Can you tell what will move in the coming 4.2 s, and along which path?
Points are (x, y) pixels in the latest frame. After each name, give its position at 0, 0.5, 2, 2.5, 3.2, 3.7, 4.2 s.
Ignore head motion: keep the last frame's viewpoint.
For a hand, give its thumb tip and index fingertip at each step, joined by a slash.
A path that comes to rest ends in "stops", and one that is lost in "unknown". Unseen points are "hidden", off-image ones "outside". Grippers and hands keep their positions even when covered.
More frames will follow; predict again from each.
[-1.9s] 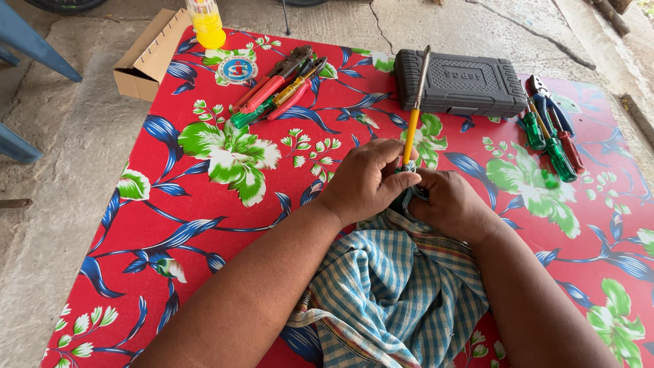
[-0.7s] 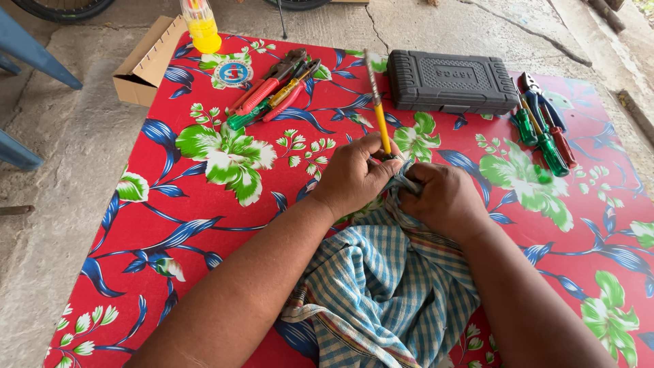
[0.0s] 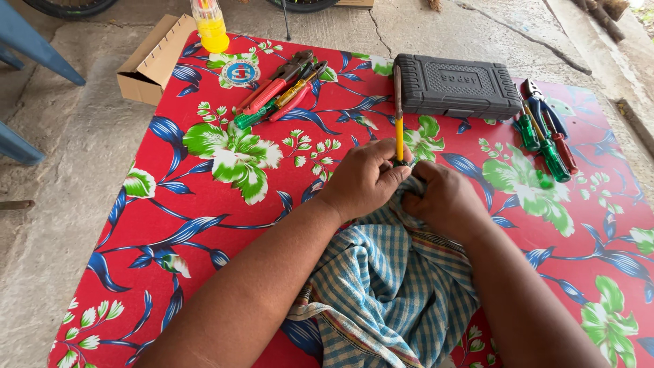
long screwdriver with green handle and yellow-sleeved shaft: (400, 143) (380, 137) (379, 134) (383, 139) (382, 139) (386, 135) (371, 142)
left hand: (408, 168)/(407, 158) (392, 162)/(396, 150) (399, 162)/(402, 150) (397, 168)/(404, 160) (392, 167)/(401, 159) (391, 165)/(401, 153) (394, 161)/(395, 146)
right hand: (406, 201)/(416, 184) (445, 172)/(444, 184) (437, 177)/(434, 171) (426, 178)/(419, 173) (412, 191)/(418, 186) (402, 182)/(412, 181) (418, 184)/(425, 179)

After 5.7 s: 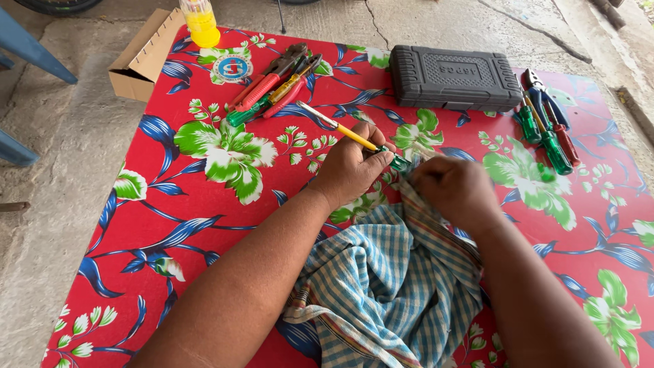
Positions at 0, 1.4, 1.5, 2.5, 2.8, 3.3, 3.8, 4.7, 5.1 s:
long screwdriver with green handle and yellow-sleeved shaft: (358, 139) (359, 140) (359, 142) (362, 149) (362, 149) (364, 154) (364, 152) (366, 154) (363, 148)
left hand: (391, 152)/(381, 144) (388, 162)/(388, 149) (387, 162)/(388, 149) (394, 165)/(394, 155) (391, 167)/(392, 155) (389, 174)/(394, 159) (393, 171)/(394, 157) (403, 169)/(388, 153) (403, 161)/(389, 152)
right hand: (421, 178)/(419, 176) (411, 169)/(411, 166) (414, 169)/(417, 171) (421, 168)/(422, 171) (428, 174)/(428, 170) (415, 173)/(416, 164) (427, 167)/(423, 164) (409, 172)/(411, 170) (405, 176)/(402, 172)

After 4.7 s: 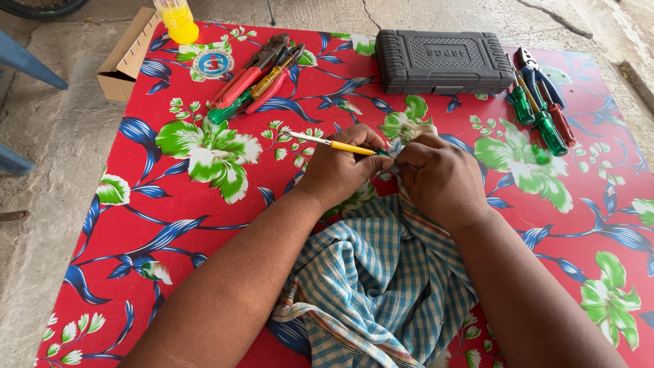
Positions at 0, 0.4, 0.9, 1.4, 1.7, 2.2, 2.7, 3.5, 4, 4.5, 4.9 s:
long screwdriver with green handle and yellow-sleeved shaft: (355, 149) (351, 143) (347, 143) (352, 135) (356, 131) (348, 137) (346, 137) (344, 141) (345, 154) (331, 133) (330, 132)
left hand: (393, 163)/(377, 147) (392, 155)/(378, 146) (389, 138)/(373, 151) (383, 151)/(382, 145) (380, 153)/(384, 138) (386, 146)/(367, 156) (384, 139)/(370, 153) (381, 165)/(370, 151) (377, 175)/(384, 157) (370, 151)/(371, 134) (371, 148)/(372, 131)
right hand: (400, 165)/(402, 163) (395, 170)/(392, 165) (420, 151)/(418, 147) (396, 163)/(398, 154) (401, 159)/(400, 156) (391, 163)/(393, 159) (387, 175)/(386, 167) (395, 165)/(397, 159) (404, 157)/(404, 154) (444, 130)/(442, 132) (410, 151)/(404, 145)

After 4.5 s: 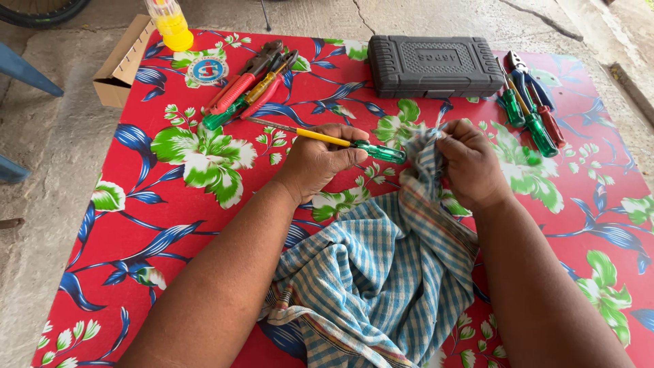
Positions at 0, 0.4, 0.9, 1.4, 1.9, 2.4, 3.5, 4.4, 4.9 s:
long screwdriver with green handle and yellow-sleeved shaft: (327, 138) (326, 137) (332, 147) (327, 155) (322, 146) (330, 150) (329, 132) (351, 135) (511, 118)
left hand: (365, 155)/(366, 138) (366, 151)/(367, 135) (378, 158)/(373, 141) (372, 149)/(365, 148) (366, 138)/(369, 142) (382, 160)/(380, 142) (380, 141)/(357, 166) (385, 159)/(370, 163) (389, 161)/(376, 164)
right hand: (437, 133)/(436, 136) (405, 154)/(398, 148) (414, 155)/(400, 140) (428, 158)/(412, 149) (412, 143)/(396, 143) (414, 133)/(398, 146) (375, 181)/(381, 154) (399, 170)/(406, 154) (523, 130)/(532, 124)

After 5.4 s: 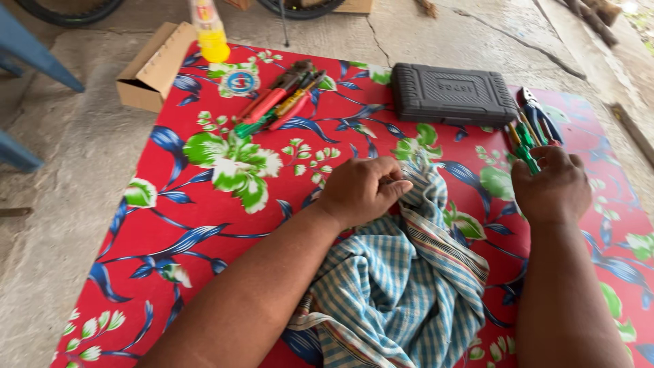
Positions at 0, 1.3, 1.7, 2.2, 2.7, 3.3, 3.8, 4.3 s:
small translucent yellow tester screwdriver: hidden (308, 125) (398, 154) (402, 165) (406, 175) (402, 169) (370, 135) (373, 144)
left hand: (409, 183)/(397, 178) (298, 124)/(296, 126) (375, 159)/(387, 144) (397, 182)/(409, 172) (406, 175)/(403, 165) (404, 176)/(397, 168) (346, 121)/(347, 127) (354, 126)/(354, 132)
right hand: (520, 163)/(536, 154) (425, 193)/(423, 188) (466, 161)/(453, 166) (438, 186)/(432, 181) (434, 188)/(433, 183) (430, 185)/(432, 183) (439, 185)/(438, 181) (443, 176)/(439, 176)

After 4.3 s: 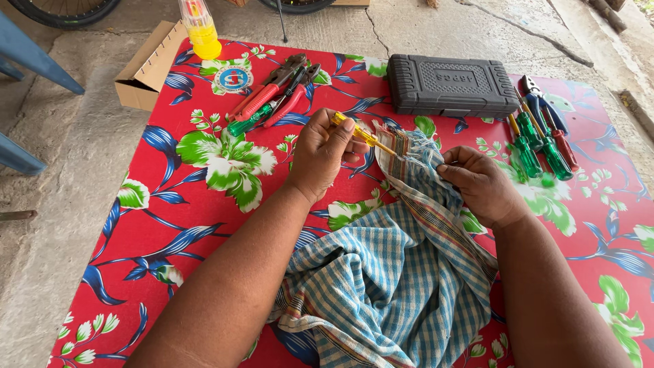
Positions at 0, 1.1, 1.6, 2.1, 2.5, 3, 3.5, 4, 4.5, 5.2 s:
small translucent yellow tester screwdriver: (366, 137) (400, 156) (399, 164) (402, 169) (399, 169) (397, 181) (394, 173) (391, 166) (399, 175) (398, 175)
left hand: (349, 120)/(349, 127) (386, 163)/(384, 153) (393, 156)/(376, 160) (397, 165)/(381, 167) (395, 170)/(386, 166) (405, 166)/(387, 166) (403, 176)/(402, 168) (376, 159)/(385, 155) (390, 175)/(387, 169) (390, 173)/(392, 166)
right hand: (442, 169)/(439, 170) (441, 154)/(428, 151) (422, 174)/(426, 182) (428, 164)/(421, 174) (428, 167)/(416, 172) (413, 189)/(411, 176) (407, 177)/(431, 192) (426, 180)/(424, 162) (417, 167)/(424, 174) (439, 154)/(421, 170)

